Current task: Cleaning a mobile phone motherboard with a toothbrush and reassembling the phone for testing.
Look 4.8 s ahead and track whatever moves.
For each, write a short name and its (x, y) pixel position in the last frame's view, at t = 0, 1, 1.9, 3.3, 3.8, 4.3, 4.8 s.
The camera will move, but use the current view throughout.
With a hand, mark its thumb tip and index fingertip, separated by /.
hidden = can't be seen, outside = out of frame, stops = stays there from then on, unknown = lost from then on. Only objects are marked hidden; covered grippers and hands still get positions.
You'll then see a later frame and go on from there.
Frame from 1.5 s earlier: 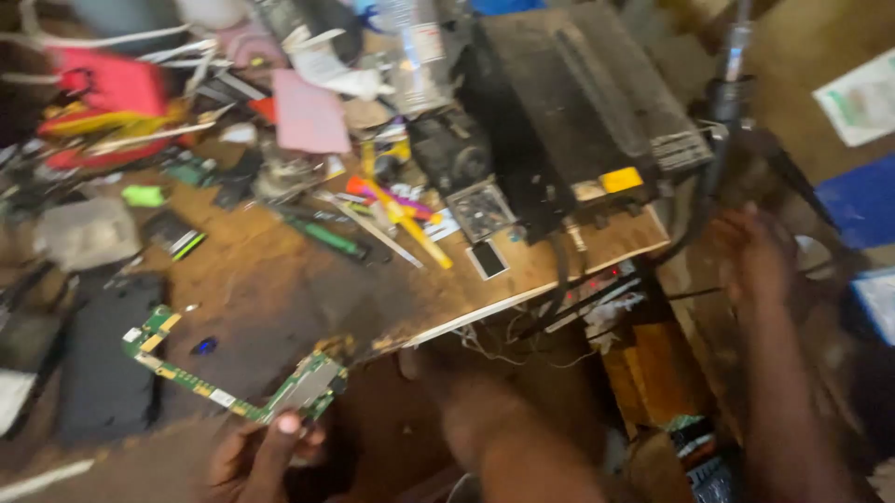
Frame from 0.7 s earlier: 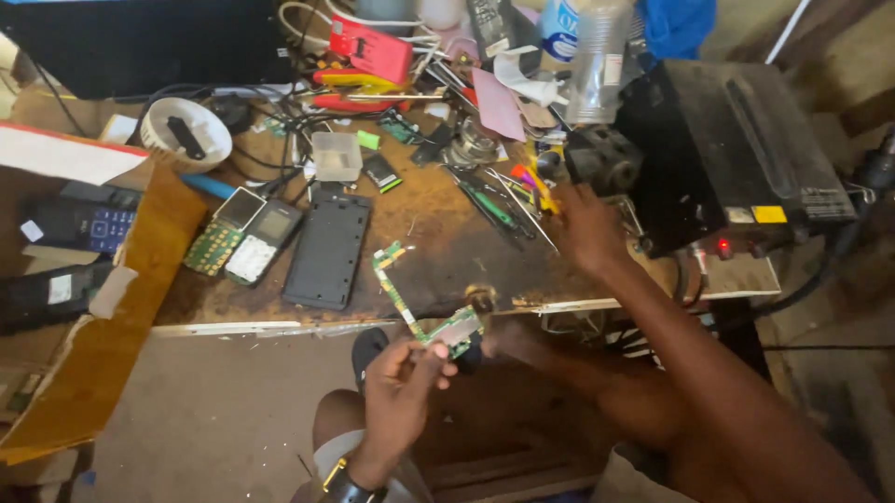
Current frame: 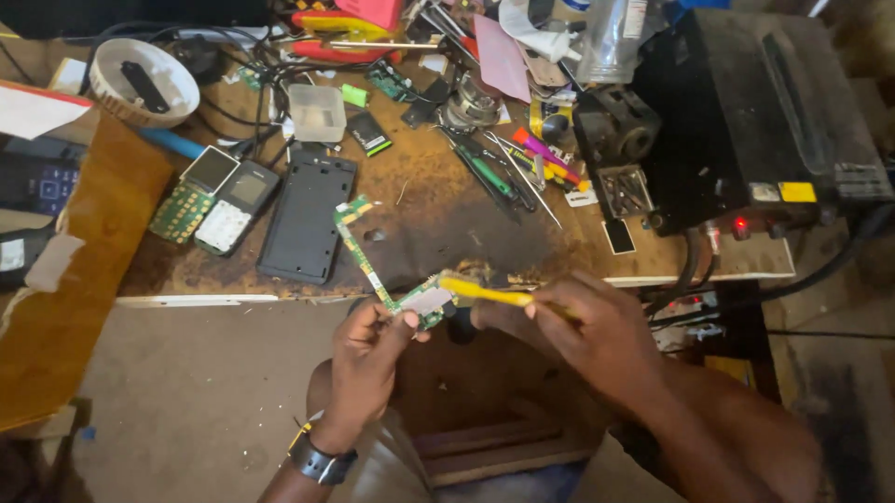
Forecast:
green L-shaped phone motherboard: (421, 303) (442, 333) (468, 345) (459, 332) (474, 335) (471, 327) (496, 314)
yellow toothbrush: (501, 295) (506, 271) (534, 284) (520, 278) (526, 271) (520, 280) (549, 253)
left hand: (411, 314)/(398, 338) (429, 341)/(431, 342) (445, 356)/(460, 363) (440, 345)/(447, 356) (466, 366)/(472, 362) (466, 356)/(476, 351) (442, 341)/(467, 353)
right hand: (536, 309)/(535, 303) (481, 327)/(479, 321) (502, 340)/(501, 334) (492, 318)/(488, 309) (498, 311)/(488, 303) (486, 334)/(483, 313) (510, 309)/(505, 285)

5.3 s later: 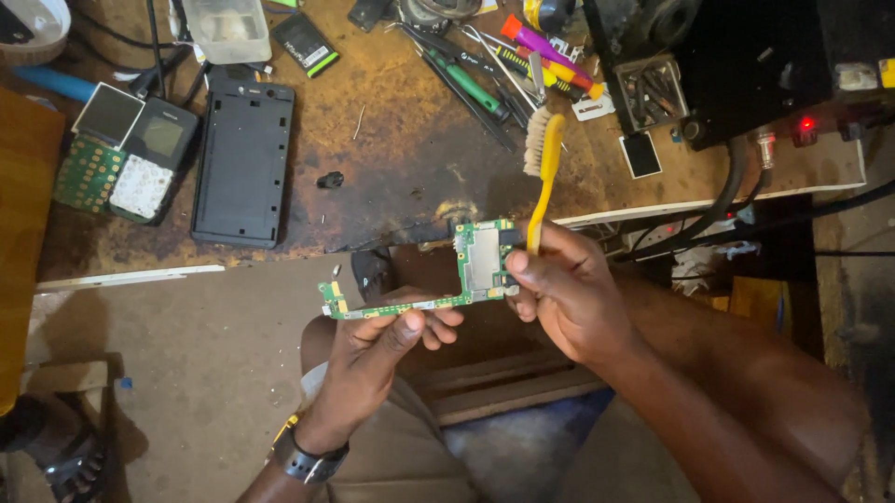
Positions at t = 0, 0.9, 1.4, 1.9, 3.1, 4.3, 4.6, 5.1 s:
green L-shaped phone motherboard: (482, 265) (488, 269) (487, 271) (486, 272) (427, 242) (464, 274) (432, 253) (469, 274)
yellow toothbrush: (544, 196) (548, 207) (549, 209) (547, 210) (476, 193) (393, 76) stops
left hand: (416, 315)/(454, 312) (424, 321)/(458, 318) (424, 321)/(459, 320) (425, 323)/(457, 325) (400, 300)/(419, 280) (437, 322)/(457, 318) (410, 312)/(432, 293) (451, 343)/(469, 305)
right hand: (515, 262)/(513, 246) (506, 267)/(516, 272) (506, 270)/(519, 280) (503, 271)/(504, 273) (510, 239)/(495, 195) (504, 230)/(490, 171) (487, 248)/(479, 214) (485, 269)/(485, 275)

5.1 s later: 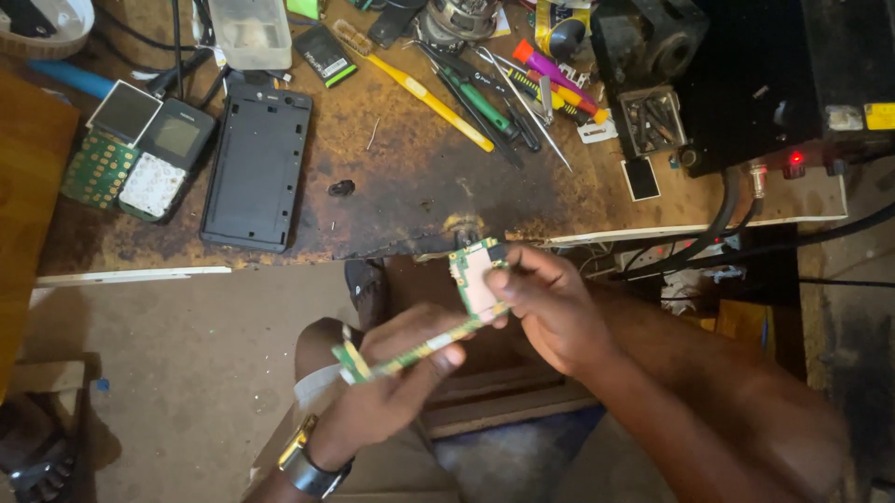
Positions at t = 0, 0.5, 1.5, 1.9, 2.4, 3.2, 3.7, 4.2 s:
green L-shaped phone motherboard: (478, 285) (469, 324) (469, 327) (468, 329) (466, 329) stops
left hand: (461, 352)/(479, 316) (435, 329)/(428, 318) (429, 332)/(425, 329) stops
right hand: (494, 281)/(493, 287) (476, 308)/(477, 316) (473, 315)/(492, 329) (470, 318)/(484, 332) (470, 319)/(490, 334) (470, 326)/(485, 338) (471, 322)/(488, 339) (469, 324)/(478, 338)

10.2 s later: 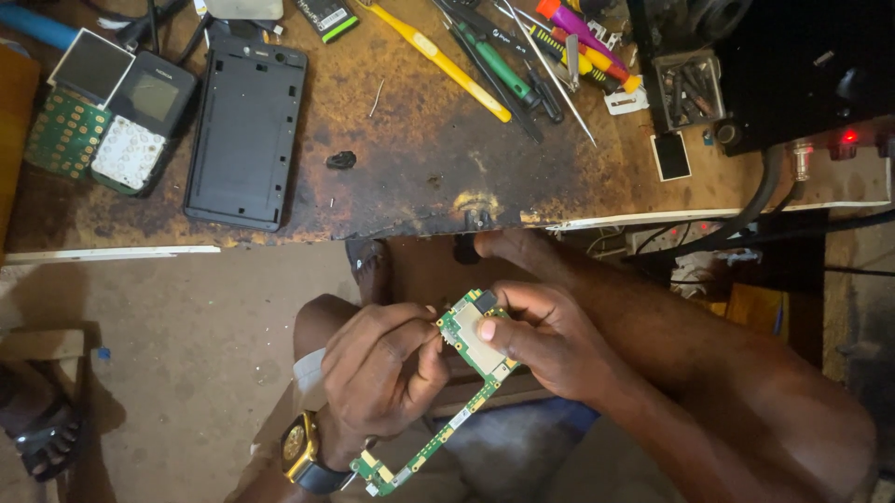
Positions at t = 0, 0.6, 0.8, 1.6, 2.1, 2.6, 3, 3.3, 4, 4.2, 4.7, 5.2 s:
green L-shaped phone motherboard: (475, 340) (475, 339) (475, 339) (477, 338) (477, 337) (476, 340) (479, 336) (489, 333) (460, 319) (457, 311) (454, 310) (435, 276)
left hand: (435, 337)/(434, 330) (434, 338)/(434, 330) (434, 339)/(434, 330) (443, 341)/(437, 331) (439, 342)/(436, 330) (447, 351)/(438, 331) (439, 343)/(439, 330) (435, 334)/(441, 328) (425, 314)/(442, 322) (423, 305)/(436, 328) (419, 303)/(431, 333) (395, 285)/(414, 283)
right hand: (480, 326)/(486, 340) (480, 325)/(489, 341) (480, 328)/(486, 339) (481, 325)/(481, 336) (480, 323)/(484, 336) (479, 325)/(484, 337) (483, 324)/(481, 334) (494, 318)/(492, 329) (539, 281)/(492, 305) (505, 287)/(489, 292) (519, 272)/(485, 281) (472, 311)/(458, 323)

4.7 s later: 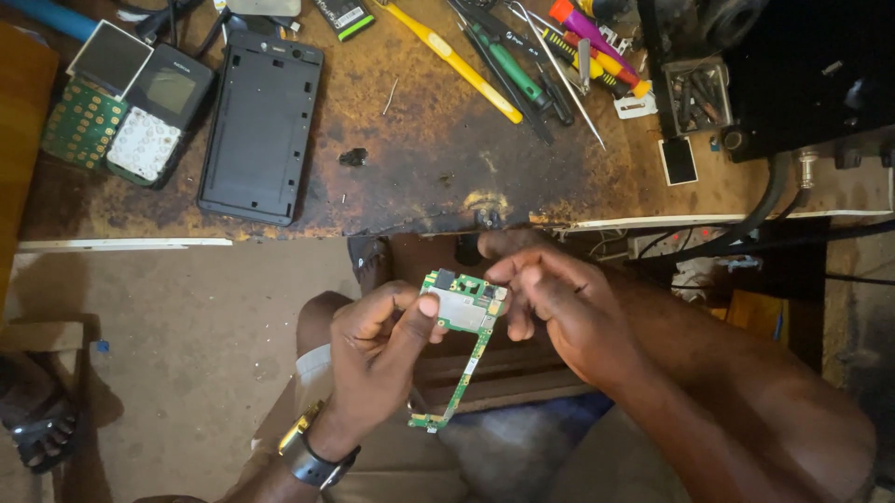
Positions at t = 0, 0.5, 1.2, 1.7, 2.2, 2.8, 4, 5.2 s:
green L-shaped phone motherboard: (463, 309) (444, 276) (447, 277) (455, 262) (506, 214) (456, 273) (258, 255) (121, 237)
left hand: (430, 301)/(440, 332) (405, 283)/(423, 281) (407, 281)/(428, 293) (432, 287)/(448, 301) (477, 340)/(476, 361) (497, 371)/(498, 376) (398, 278)/(370, 326) (274, 248)/(304, 246)
right hand: (527, 273)/(493, 281) (479, 311)/(465, 323) (480, 314)/(456, 316) (490, 302)/(474, 309) (541, 258)/(517, 265) (497, 304)/(471, 304) (477, 210)/(462, 183) outside

